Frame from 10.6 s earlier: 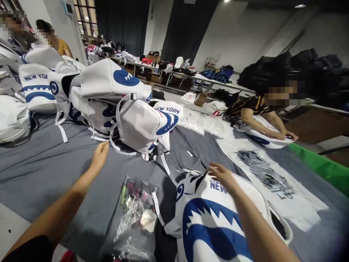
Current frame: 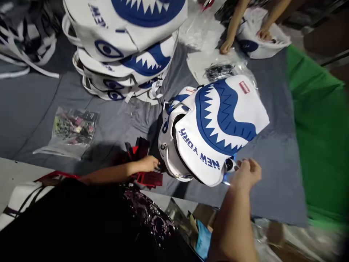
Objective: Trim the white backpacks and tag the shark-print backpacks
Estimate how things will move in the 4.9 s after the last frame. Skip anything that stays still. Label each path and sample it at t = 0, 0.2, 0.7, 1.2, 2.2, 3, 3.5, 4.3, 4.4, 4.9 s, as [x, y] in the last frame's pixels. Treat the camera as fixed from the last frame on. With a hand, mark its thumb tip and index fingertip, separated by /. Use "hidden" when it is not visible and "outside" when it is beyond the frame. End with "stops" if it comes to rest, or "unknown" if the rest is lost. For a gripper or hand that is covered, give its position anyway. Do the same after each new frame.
bunch of red hang tags: [143, 166] [120, 154] [120, 129] [120, 129] [135, 146] [138, 142] stops
dark hang tag with white label: hidden hidden hidden hidden [130, 166] [130, 166] [131, 170] [140, 174] [141, 175] [142, 177]
left hand: [156, 161]/[157, 162] [132, 142]/[139, 141] [134, 142]/[138, 142] [140, 147]/[142, 145] [126, 145]/[126, 147] [160, 147]/[165, 149] [165, 157]/[175, 154] [172, 160]/[174, 163] [174, 161]/[176, 164] [173, 162]/[174, 165]
right hand: [245, 161]/[244, 159] [197, 175]/[195, 168] [168, 176]/[168, 167] [148, 164]/[150, 159] [148, 145]/[148, 148] [179, 164]/[182, 159] [178, 168]/[177, 170] [177, 160]/[179, 165] [178, 159]/[180, 164] [176, 157]/[177, 161]

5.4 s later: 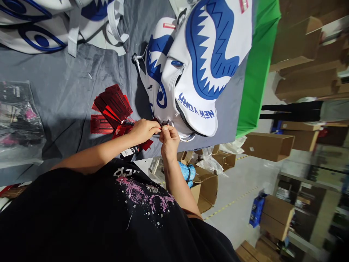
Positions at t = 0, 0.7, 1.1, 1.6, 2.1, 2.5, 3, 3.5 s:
left hand: [159, 129]/[160, 131] [157, 129]/[157, 131] [155, 128]/[156, 129] [155, 127]/[155, 129] [155, 126]/[155, 129] [157, 133]/[157, 136] [154, 133]/[155, 134] [154, 131]/[152, 133]
right hand: [165, 125]/[164, 128] [162, 127]/[162, 128] [162, 126]/[160, 128] [163, 126]/[160, 128] [165, 125]/[161, 128] [166, 131]/[163, 133] stops

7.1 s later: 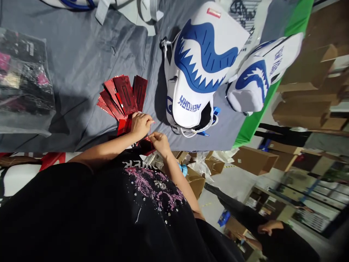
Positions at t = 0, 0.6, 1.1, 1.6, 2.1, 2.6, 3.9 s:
bunch of red hang tags: [124, 103] [124, 94] stops
dark hang tag with white label: hidden hidden [152, 142] [156, 139] [161, 135] [158, 134] [163, 130]
left hand: [153, 120]/[152, 122] [163, 127]/[163, 123] [166, 126]/[168, 126] unknown
right hand: [150, 135]/[150, 139] [160, 134]/[157, 138] [179, 128]/[178, 128] [177, 128]/[175, 129] [176, 130]/[175, 131] [176, 130]/[176, 130] [179, 126]/[178, 129]

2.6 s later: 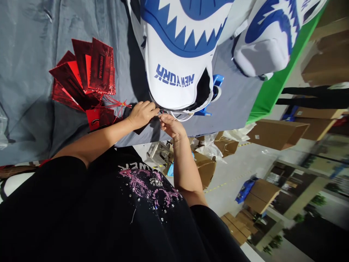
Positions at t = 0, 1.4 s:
dark hang tag with white label: [140, 125] [145, 119]

